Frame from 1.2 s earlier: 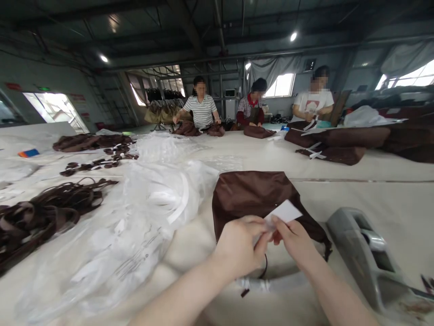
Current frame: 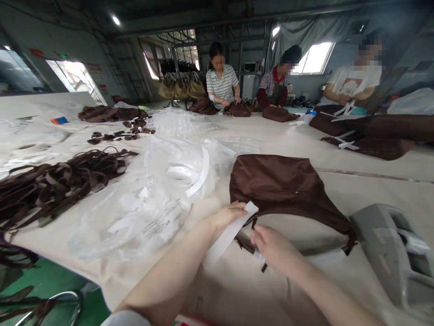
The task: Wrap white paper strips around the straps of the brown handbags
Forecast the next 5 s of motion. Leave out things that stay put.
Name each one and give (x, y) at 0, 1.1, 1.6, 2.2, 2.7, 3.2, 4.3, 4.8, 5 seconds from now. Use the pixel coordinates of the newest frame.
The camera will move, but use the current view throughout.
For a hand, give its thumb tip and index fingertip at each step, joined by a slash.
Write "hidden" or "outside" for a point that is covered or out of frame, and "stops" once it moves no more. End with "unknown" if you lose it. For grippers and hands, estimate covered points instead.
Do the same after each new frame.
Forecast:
brown handbag: (281, 189) (296, 196) (298, 197) (294, 197) (299, 189) stops
white paper strip: hidden (238, 240) (238, 247) (237, 236) (233, 226) (222, 235) (242, 273) (242, 276) (241, 271)
right hand: (251, 229)/(252, 241) (272, 231)/(275, 246) (252, 239)/(258, 253) (257, 220)/(256, 235) (293, 192)/(291, 191) (261, 260)/(258, 265) (284, 198)/(283, 217) (277, 203)/(280, 222) (277, 205)/(275, 222)

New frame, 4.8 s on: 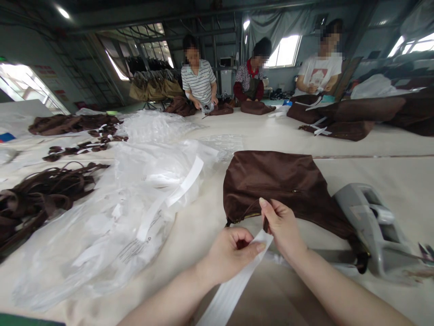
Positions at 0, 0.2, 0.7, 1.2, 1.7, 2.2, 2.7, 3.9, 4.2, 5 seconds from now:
white paper strip: (232, 287) (231, 281) (221, 280) (254, 284) (241, 282) (216, 307) (213, 306) (206, 294) (211, 280) (231, 268)
left hand: (265, 245)/(251, 256) (258, 233)/(247, 247) (249, 227)/(242, 245) (259, 258)/(248, 271) (246, 250)/(235, 259) (234, 273)/(217, 272) (233, 256)/(220, 259) (227, 230)/(222, 240) (232, 231)/(231, 236) (234, 219)/(235, 226)
right hand: (261, 201)/(266, 219) (261, 203)/(262, 220) (250, 212)/(254, 226) (249, 237)/(252, 241) (250, 225)/(234, 222) (247, 233)/(226, 228) (243, 239)/(222, 225) (237, 226)/(235, 232) (236, 220)/(241, 223) (239, 209)/(241, 218)

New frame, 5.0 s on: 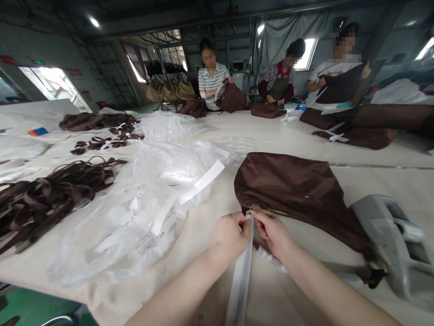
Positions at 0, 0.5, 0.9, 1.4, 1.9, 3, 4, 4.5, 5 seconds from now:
brown handbag: (292, 188) (291, 188) (292, 188) (292, 187) (293, 188) (291, 185) (291, 191) (289, 184) (282, 182)
white paper strip: (242, 270) (225, 265) (224, 267) (226, 272) hidden (215, 261) (216, 258) (220, 262) (215, 262)
left hand: (246, 221)/(247, 228) (241, 214)/(242, 222) (245, 217)/(245, 222) (240, 216)/(240, 219) (247, 226)/(250, 216) (239, 211)/(238, 224) (244, 212)/(242, 228) (245, 214)/(239, 225) unknown
right hand: (251, 212)/(253, 220) (248, 215)/(248, 219) (248, 215)/(246, 221) (246, 216)/(246, 222) (250, 213)/(252, 221) (313, 227)/(312, 233) unknown

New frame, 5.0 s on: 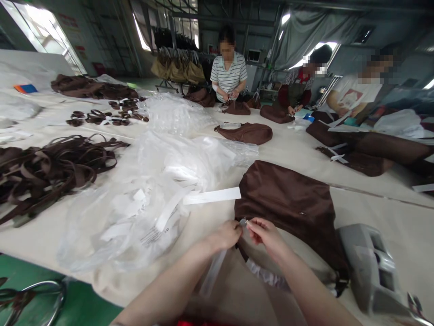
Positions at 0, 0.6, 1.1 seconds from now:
brown handbag: (288, 202) (287, 201) (296, 207)
white paper strip: (217, 264) (224, 271) (225, 298)
right hand: (247, 222)/(249, 230) (245, 233)/(244, 237) (245, 241)/(248, 248)

